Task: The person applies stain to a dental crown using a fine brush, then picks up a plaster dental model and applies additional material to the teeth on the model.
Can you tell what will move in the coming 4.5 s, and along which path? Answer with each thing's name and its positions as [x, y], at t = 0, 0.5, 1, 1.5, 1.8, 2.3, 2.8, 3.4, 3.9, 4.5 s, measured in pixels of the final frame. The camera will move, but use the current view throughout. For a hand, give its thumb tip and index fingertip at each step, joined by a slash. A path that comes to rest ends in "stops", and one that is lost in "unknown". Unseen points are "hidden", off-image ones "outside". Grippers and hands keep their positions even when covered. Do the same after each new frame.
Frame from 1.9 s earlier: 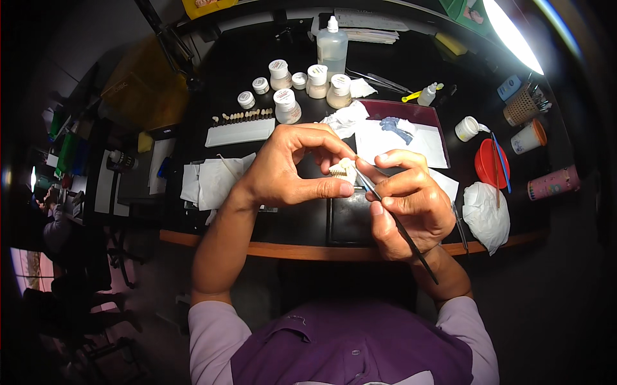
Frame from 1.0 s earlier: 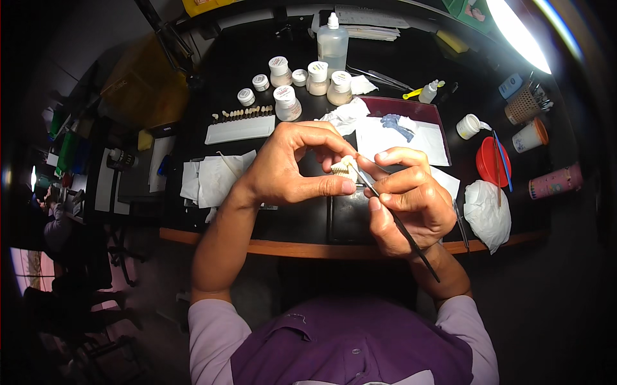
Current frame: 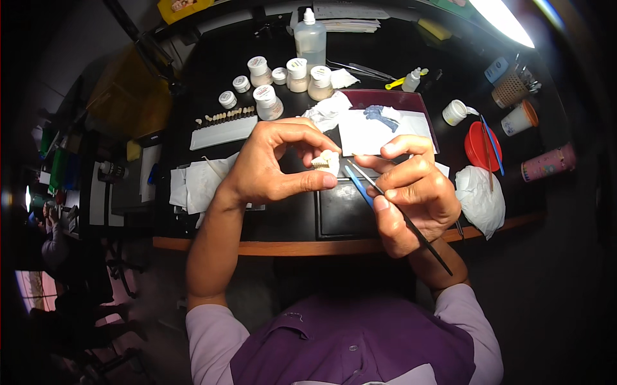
small plaster dental model with crown: [327, 163] [330, 166] [337, 169] [341, 177] stops
fine black brush: [401, 214] [452, 229] [454, 230] [410, 222] [411, 217] [411, 216] [412, 215] [405, 219] stops
left hand: [329, 186]/[334, 154] [334, 187]/[338, 159] [338, 191]/[341, 164] [346, 197]/[350, 169] [348, 199]/[349, 172] [341, 197]/[350, 170] [342, 197]/[351, 170] unknown
right hand: [381, 195]/[395, 194] [434, 209]/[440, 210] [432, 210]/[438, 206] [382, 206]/[392, 204] [382, 200]/[392, 201] [379, 198]/[390, 201] [381, 199]/[391, 200] [377, 199]/[385, 201] stops

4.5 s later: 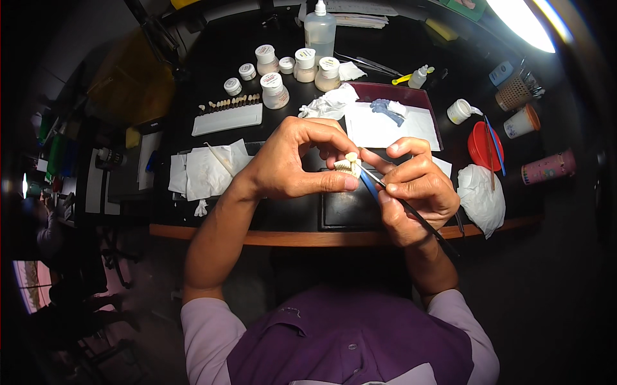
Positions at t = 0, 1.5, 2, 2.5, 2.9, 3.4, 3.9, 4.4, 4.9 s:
small plaster dental model with crown: [349, 165] [342, 159] [344, 157] [331, 144] [326, 137] [325, 138] [327, 142] [331, 148] [336, 150]
fine black brush: [409, 207] [452, 214] [457, 216] [445, 211] [396, 200] [420, 177] [428, 135] [462, 179] [448, 203]
black rectangular palette lid: [365, 202] [365, 202] [365, 202] [365, 202] [364, 199] [377, 175] [387, 126] stops
blue plastic-handled tool: [373, 191] [373, 191] [373, 191] [373, 191] [375, 193] [389, 169] [399, 119] [401, 126] [401, 126]
left hand: [348, 190]/[354, 163] [344, 180]/[348, 153] [344, 177]/[347, 152] [333, 163]/[337, 140] [332, 156]/[332, 136] [328, 156]/[330, 135] [336, 161]/[333, 140] [333, 167]/[339, 145] [339, 169]/[339, 148]
right hand: [385, 187]/[388, 191] [434, 193]/[438, 188] [436, 192]/[445, 205] [420, 203]/[422, 189] [384, 230]/[385, 181] [395, 204]/[399, 154] [406, 152]/[407, 111] [455, 161]/[447, 147] [428, 186]/[423, 192]

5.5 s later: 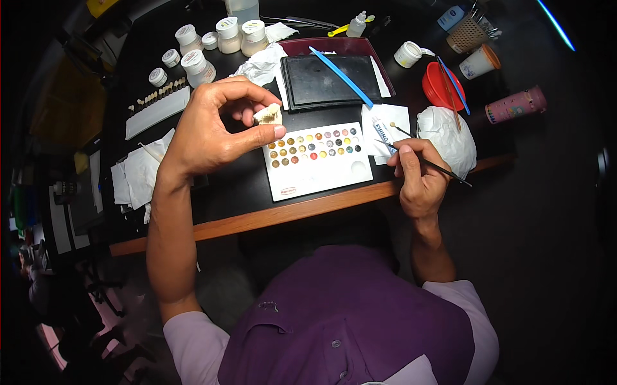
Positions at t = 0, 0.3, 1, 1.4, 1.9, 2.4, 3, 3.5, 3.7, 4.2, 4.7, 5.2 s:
small plaster dental model with crown: [269, 116] [270, 116] [277, 121] [279, 122] [277, 122] [275, 121] [272, 121] [277, 120] [277, 123] [279, 127] stops
fine black brush: [423, 161] [424, 163] [375, 166] [363, 157] [361, 157] [360, 158] [418, 162] [429, 170] [396, 160] [367, 146] stops
left hand: [277, 135]/[273, 111] [283, 136]/[277, 111] [281, 146]/[286, 114] stops
right hand: [403, 146]/[396, 146] [403, 148]/[397, 145] [326, 149]/[339, 140] [317, 139]/[335, 136] [313, 137]/[332, 137] [313, 138]/[330, 138] [387, 145]/[392, 142] [393, 154]/[399, 149] [358, 153]/[368, 145] [321, 135]/[333, 133] stops

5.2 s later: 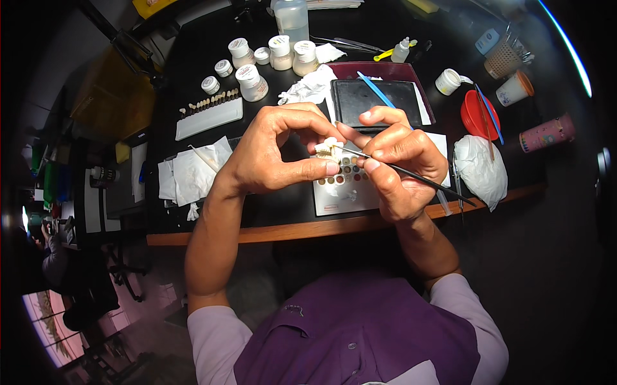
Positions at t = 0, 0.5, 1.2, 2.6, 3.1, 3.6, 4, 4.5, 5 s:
fine black brush: [409, 173] [410, 174] [410, 176] [410, 175] [411, 175] [419, 173] [454, 188] [450, 185] [449, 178]
right hand: [367, 160]/[379, 160] [369, 162]/[381, 161] [370, 163]/[381, 160] [369, 162]/[380, 161] [371, 163]/[381, 161] [384, 165]/[394, 161] [430, 176]/[432, 172] [422, 178]/[422, 173] [421, 171]/[423, 167]

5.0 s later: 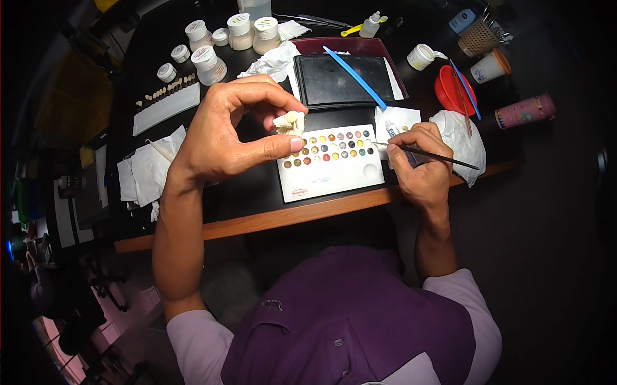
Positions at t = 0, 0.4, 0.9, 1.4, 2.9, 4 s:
fine black brush: [426, 154] [433, 169] [373, 205] [355, 216] [360, 174] [362, 176]
right hand: [395, 148]/[397, 144] [404, 151]/[410, 153] [326, 182]/[327, 171] [320, 194]/[315, 184] [318, 147]/[326, 143] [322, 150]/[330, 145]

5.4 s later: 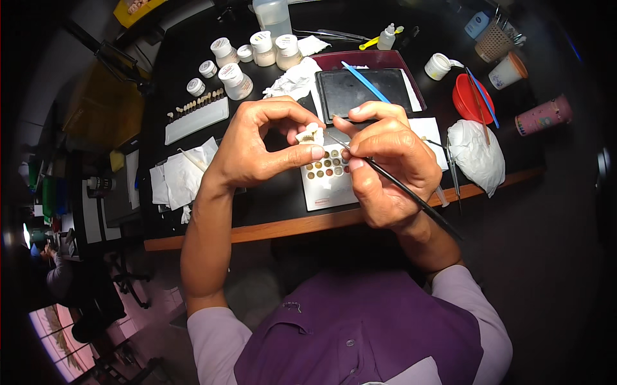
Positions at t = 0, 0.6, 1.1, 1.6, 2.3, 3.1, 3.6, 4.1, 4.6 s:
small plaster dental model with crown: [310, 135] [310, 136] [310, 136] [310, 136] [311, 135] [292, 116] [296, 121] stops
fine black brush: [396, 183] [389, 180] [390, 180] [390, 179] [438, 207] [426, 211] [445, 203] [445, 198] [446, 197]
right hand: [360, 159]/[355, 152] [348, 159]/[348, 152] [349, 161]/[348, 154] [347, 160]/[348, 152] [412, 192]/[413, 192] [399, 196]/[402, 195] [419, 188]/[417, 193] [418, 182]/[416, 188] [417, 182]/[415, 188]

